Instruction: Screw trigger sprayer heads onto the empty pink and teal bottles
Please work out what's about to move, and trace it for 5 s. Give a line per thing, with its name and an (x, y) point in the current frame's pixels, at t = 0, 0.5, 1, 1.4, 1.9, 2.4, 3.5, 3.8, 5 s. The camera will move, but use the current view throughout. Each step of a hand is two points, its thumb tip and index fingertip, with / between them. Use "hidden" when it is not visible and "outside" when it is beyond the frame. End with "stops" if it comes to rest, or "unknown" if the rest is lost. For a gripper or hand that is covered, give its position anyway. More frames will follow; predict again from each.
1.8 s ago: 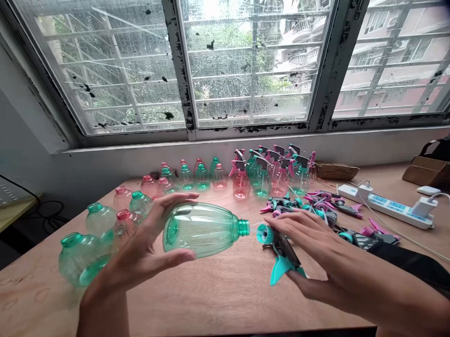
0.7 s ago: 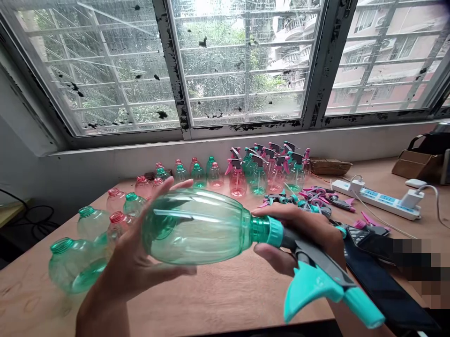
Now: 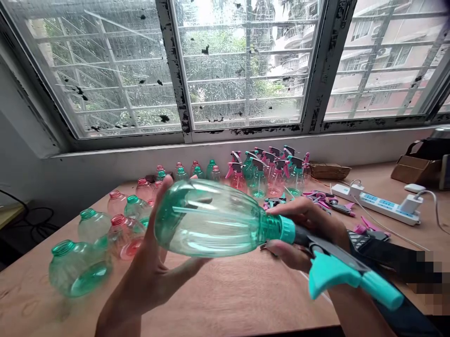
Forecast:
teal translucent bottle: (211, 220) (206, 224) (220, 217) (222, 217) (222, 213) (219, 217) (221, 214) (221, 214) (266, 188)
teal and black trigger sprayer: (334, 260) (325, 249) (329, 238) (326, 234) (317, 226) (316, 233) (313, 231) (311, 229) (372, 207)
left hand: (207, 247)/(169, 182) (205, 242)/(160, 181) (206, 242)/(173, 185) (210, 243)/(177, 185) (216, 243)/(178, 184) (220, 249)/(179, 182) (219, 242)/(195, 185) (220, 244)/(187, 182) unknown
right hand: (264, 244)/(268, 220) (258, 239)/(265, 223) (265, 228)/(273, 215) (265, 223)/(272, 212) (263, 224)/(268, 213) (260, 225)/(266, 216) (262, 220)/(267, 212) (262, 218)/(264, 213) (309, 206)/(309, 194)

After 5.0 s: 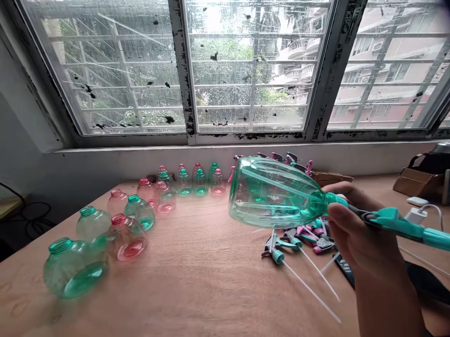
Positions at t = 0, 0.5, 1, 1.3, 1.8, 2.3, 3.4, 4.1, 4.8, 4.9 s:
teal translucent bottle: (274, 193) (279, 193) (258, 226) (259, 249) (241, 219) (224, 219) (229, 210) stops
teal and black trigger sprayer: (387, 218) (393, 216) (392, 240) (391, 258) (353, 249) (325, 239) (314, 229) (318, 223) (308, 221) (310, 219)
right hand: (319, 214)/(318, 201) (332, 202)/(325, 198) unknown

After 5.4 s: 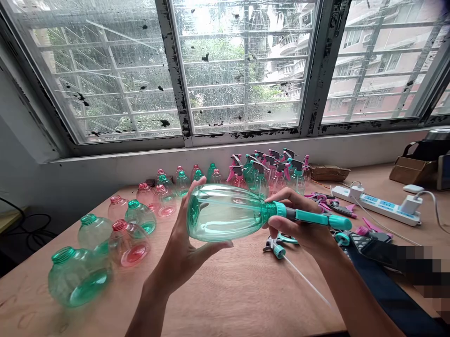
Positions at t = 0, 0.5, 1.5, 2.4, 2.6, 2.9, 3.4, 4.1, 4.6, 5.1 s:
teal and black trigger sprayer: (311, 216) (309, 217) (306, 213) (302, 213) (304, 210) (304, 210) (302, 211) (304, 207) (305, 212) (307, 208)
left hand: (229, 236)/(197, 181) (228, 240)/(196, 182) (225, 238)/(211, 197) (230, 244)/(198, 183) (223, 237)/(186, 184) (231, 242)/(193, 182) (228, 238)/(191, 183) (221, 233)/(190, 185) stops
right hand: (265, 222)/(269, 208) (264, 223)/(269, 207) (263, 218)/(268, 206) (261, 220)/(266, 208) (264, 217)/(267, 207) (265, 217)/(267, 207) (264, 218)/(266, 208) (265, 213)/(266, 205) (264, 217)/(268, 208) (267, 213)/(269, 206)

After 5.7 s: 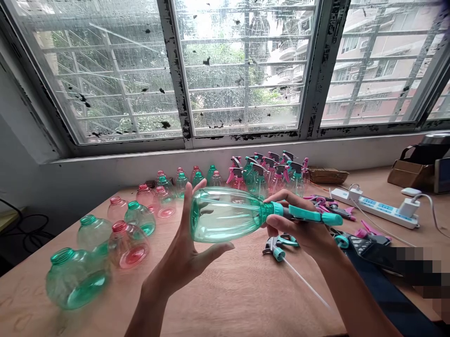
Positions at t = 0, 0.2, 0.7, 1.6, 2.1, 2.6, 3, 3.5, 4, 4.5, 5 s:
teal translucent bottle: (228, 214) (228, 215) (229, 216) (229, 213) (227, 211) (226, 211) (226, 212) (227, 210) (231, 211) (234, 207) (237, 204)
teal and black trigger sprayer: (304, 214) (306, 212) (307, 212) (303, 213) (302, 213) (300, 213) (300, 215) (302, 213) (309, 212) (312, 209) (318, 203)
left hand: (228, 239)/(192, 185) (225, 236)/(195, 185) (227, 242)/(194, 185) (229, 238)/(199, 186) (226, 236)/(217, 202) (225, 236)/(197, 186) (227, 239)/(191, 185) (224, 237)/(191, 186) (223, 237)/(188, 185) (218, 229)/(200, 186) (213, 235)/(201, 202)
right hand: (265, 218)/(267, 208) (265, 217)/(267, 209) (266, 217)/(268, 209) (263, 216)/(267, 209) (264, 215)/(268, 207) (264, 216)/(267, 209) (262, 218)/(267, 210) (265, 218)/(267, 211) (269, 215)/(269, 207) (274, 213)/(275, 211) (280, 206)/(276, 229)

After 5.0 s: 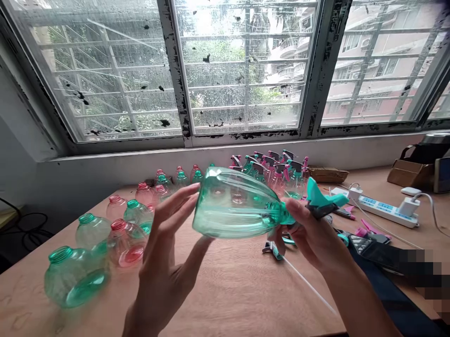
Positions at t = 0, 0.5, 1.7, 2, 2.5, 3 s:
teal translucent bottle: (238, 203) (229, 205) (241, 260) (229, 262) (314, 195) (348, 168)
teal and black trigger sprayer: (320, 202) (311, 211) (330, 215) (329, 233) (346, 163) (353, 135)
left hand: (213, 234)/(201, 201) (209, 225)/(191, 208) (252, 298)/(234, 236) (246, 308)/(219, 228) (263, 309)/(263, 236) (243, 258)/(248, 221)
right hand: (281, 205)/(276, 229) (271, 212)/(265, 229) (300, 229)/(281, 223) (291, 241)/(276, 231) unknown

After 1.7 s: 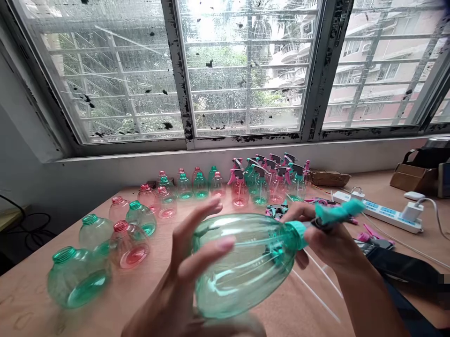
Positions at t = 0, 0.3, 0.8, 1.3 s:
teal translucent bottle: (243, 262) (231, 264) (316, 199) (350, 172)
teal and black trigger sprayer: (330, 219) (330, 237) (348, 167) (355, 139)
left hand: (253, 300)/(236, 238) (247, 310)/(221, 230) (263, 312)/(264, 239) (244, 261)/(249, 223)
right hand: (301, 232)/(282, 226) (292, 244)/(277, 234) unknown

